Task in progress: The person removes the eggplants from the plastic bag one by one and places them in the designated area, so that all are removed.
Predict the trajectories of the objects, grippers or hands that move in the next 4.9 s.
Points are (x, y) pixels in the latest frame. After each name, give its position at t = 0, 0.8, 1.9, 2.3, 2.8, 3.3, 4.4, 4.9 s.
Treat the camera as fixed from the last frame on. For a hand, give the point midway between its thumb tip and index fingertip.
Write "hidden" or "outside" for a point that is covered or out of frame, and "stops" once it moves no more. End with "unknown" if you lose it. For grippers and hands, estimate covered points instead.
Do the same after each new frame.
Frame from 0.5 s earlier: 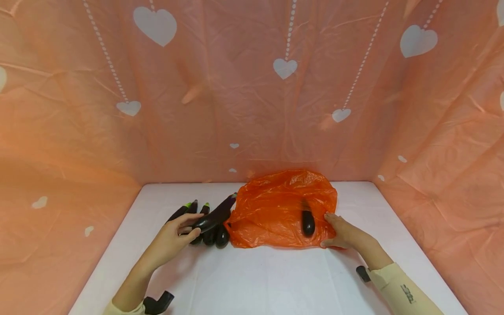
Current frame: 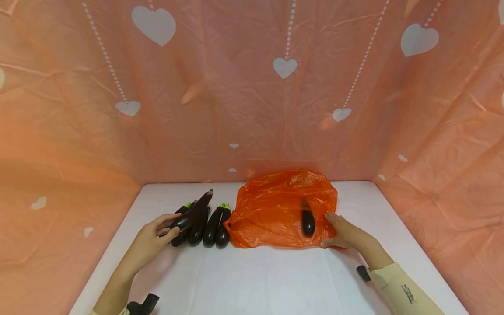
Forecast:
long slender dark eggplant: (193, 214) (168, 214) (160, 221) stops
left hand: (178, 222) (154, 224) (146, 228) (148, 231) (148, 232) (149, 228) (212, 223) (247, 235)

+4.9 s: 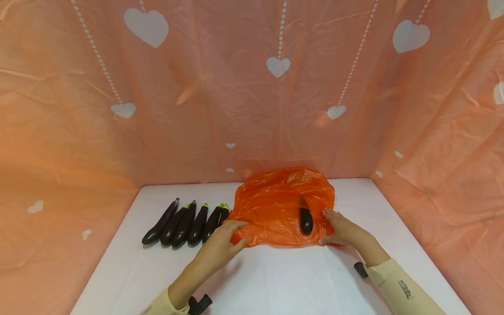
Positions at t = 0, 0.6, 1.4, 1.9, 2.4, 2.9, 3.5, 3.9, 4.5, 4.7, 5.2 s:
dark eggplant with green stem: (305, 216) (305, 216) (305, 216) (305, 216) (305, 216) (305, 216) (302, 216) (299, 219) (294, 222) (292, 224) (285, 227)
left hand: (245, 234) (273, 237) (294, 230) (300, 228) (304, 228) (303, 227) (297, 226) (293, 225) (286, 229) (284, 231) (276, 235)

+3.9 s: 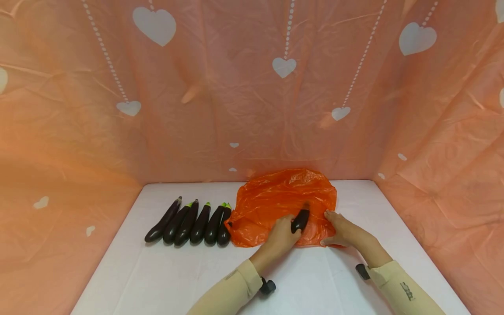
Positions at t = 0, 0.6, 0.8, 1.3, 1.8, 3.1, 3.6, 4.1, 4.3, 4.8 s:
dark eggplant with green stem: (301, 220) (296, 223) (294, 224) (288, 227) (277, 230) (218, 203) (192, 198) (173, 200) (165, 202) (156, 208)
left hand: (295, 226) (288, 230) (286, 231) (278, 235) (267, 239) (204, 215) (180, 209) (162, 211) (154, 212) (143, 217)

